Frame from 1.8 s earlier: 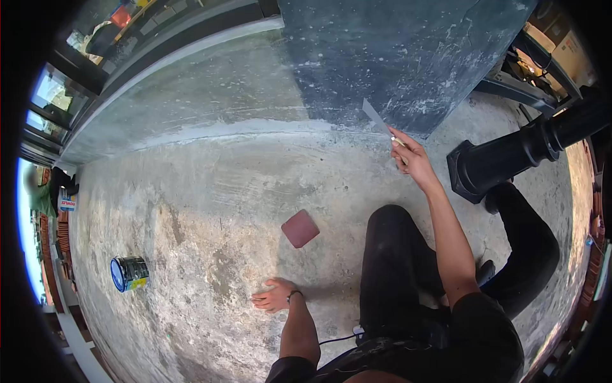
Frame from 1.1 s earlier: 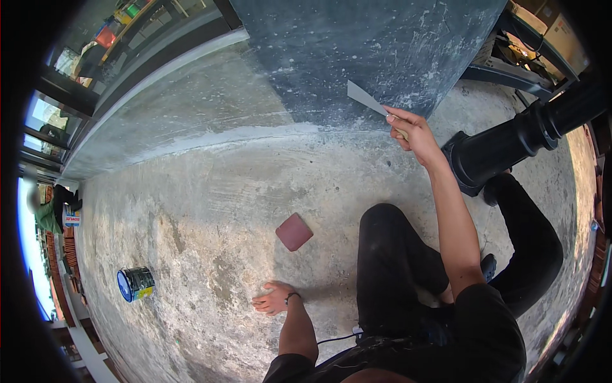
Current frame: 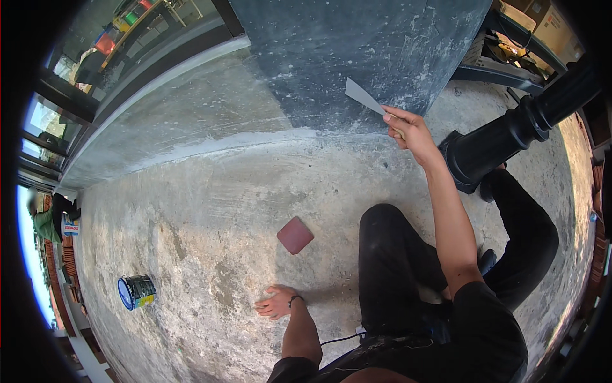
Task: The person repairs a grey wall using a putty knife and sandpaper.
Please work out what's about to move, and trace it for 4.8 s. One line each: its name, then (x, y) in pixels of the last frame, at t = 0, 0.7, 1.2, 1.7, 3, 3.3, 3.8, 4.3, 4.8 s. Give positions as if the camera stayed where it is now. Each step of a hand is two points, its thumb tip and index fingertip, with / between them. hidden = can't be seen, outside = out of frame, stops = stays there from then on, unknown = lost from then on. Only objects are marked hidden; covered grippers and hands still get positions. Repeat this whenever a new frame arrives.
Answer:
putty knife with pale handle: (377, 107) (341, 143) (396, 84) (234, 171) (396, 152) (404, 132) (394, 135) (373, 133) (334, 129)
right hand: (383, 114)/(379, 107) (356, 153)/(351, 138) (404, 93)/(406, 81) (255, 176)/(250, 164) (393, 155)/(394, 145) (404, 136)/(404, 127) (393, 139)/(394, 129) (370, 134)/(372, 125) (335, 130)/(336, 122)

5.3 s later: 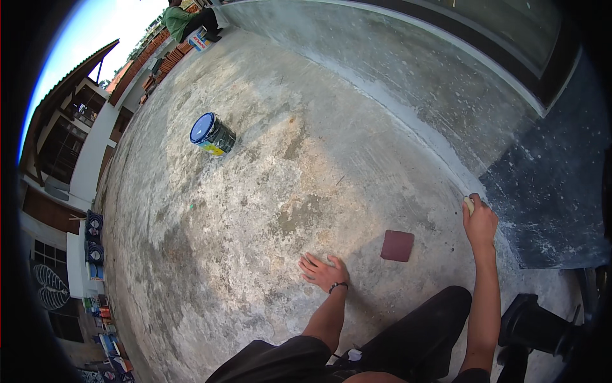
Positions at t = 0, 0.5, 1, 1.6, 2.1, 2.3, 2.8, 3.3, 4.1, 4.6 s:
putty knife with pale handle: (469, 202) (499, 279) (494, 274) (492, 290) (497, 284) (533, 273) (532, 261) (518, 254) (421, 255) (410, 267)
right hand: (466, 209)/(473, 204) (502, 283)/(505, 282) (500, 262)/(496, 263) (499, 293)/(498, 296) (500, 292)/(502, 287) (535, 278)/(537, 276) (534, 259)/(535, 260) (519, 256)/(521, 257) (423, 273)/(431, 258) (412, 285)/(419, 271)

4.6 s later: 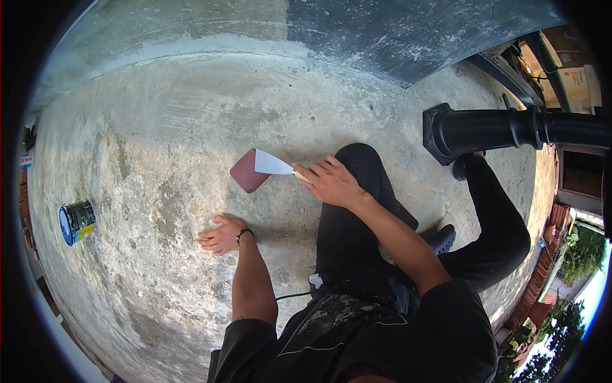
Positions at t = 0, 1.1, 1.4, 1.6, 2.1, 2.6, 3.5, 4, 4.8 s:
putty knife with pale handle: (285, 169) (275, 188) (298, 173) (288, 177) (307, 189) (319, 155) (319, 150) (357, 127) (362, 123)
right hand: (302, 183)/(297, 165) (292, 203)/(291, 191) (314, 189)/(313, 175) (307, 191)/(307, 178) (312, 201)/(316, 209) (327, 166)/(332, 183) (326, 158)/(333, 175) (357, 141)/(352, 129) (359, 136)/(362, 121)

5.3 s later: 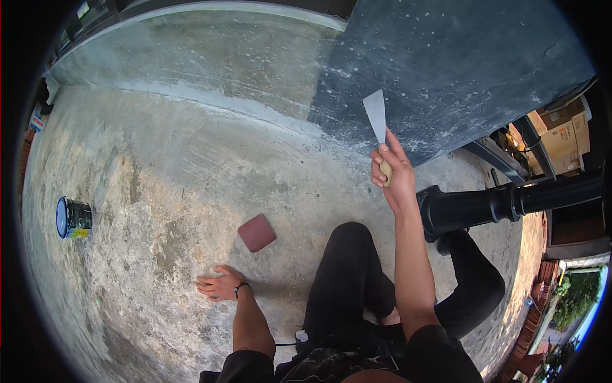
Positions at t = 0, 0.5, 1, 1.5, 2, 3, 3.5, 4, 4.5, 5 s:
putty knife with pale handle: (381, 136) (378, 86) (374, 69) (375, 67) (381, 71) stops
right hand: (382, 145)/(381, 130) (388, 89)/(377, 78) (387, 78)/(377, 69) (389, 75)/(380, 67) (389, 79)/(379, 70) (391, 78)/(375, 80) (388, 76)/(375, 78) (389, 75)/(374, 75) (393, 76)/(375, 76) (388, 72)/(373, 69)

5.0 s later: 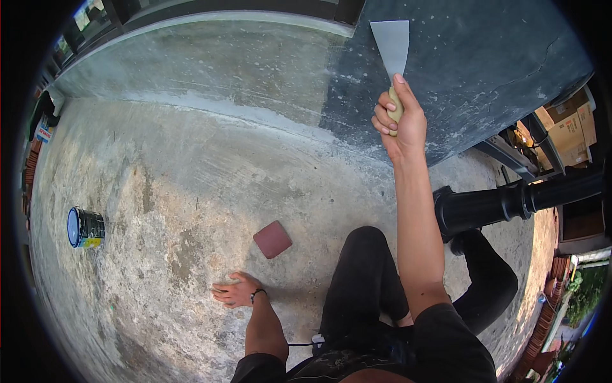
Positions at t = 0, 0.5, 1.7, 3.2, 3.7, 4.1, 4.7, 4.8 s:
putty knife with pale handle: (395, 72) (396, 69) (391, 69) (329, 222) stops
right hand: (398, 73)/(382, 70) (399, 71)/(383, 67) (396, 73)/(382, 72) (336, 231)/(340, 229) stops

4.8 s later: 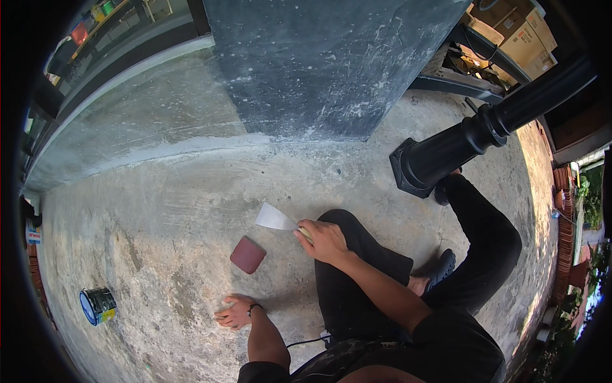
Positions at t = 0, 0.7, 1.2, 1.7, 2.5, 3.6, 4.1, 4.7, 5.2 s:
putty knife with pale handle: (290, 225) (418, 67) (392, 63) (383, 63) (386, 67) (388, 80) stops
right hand: (299, 233)/(302, 226) (413, 72)/(433, 78) (384, 68)/(404, 76) (373, 69)/(391, 70) (375, 70)/(393, 67) (371, 75)/(387, 94) stops

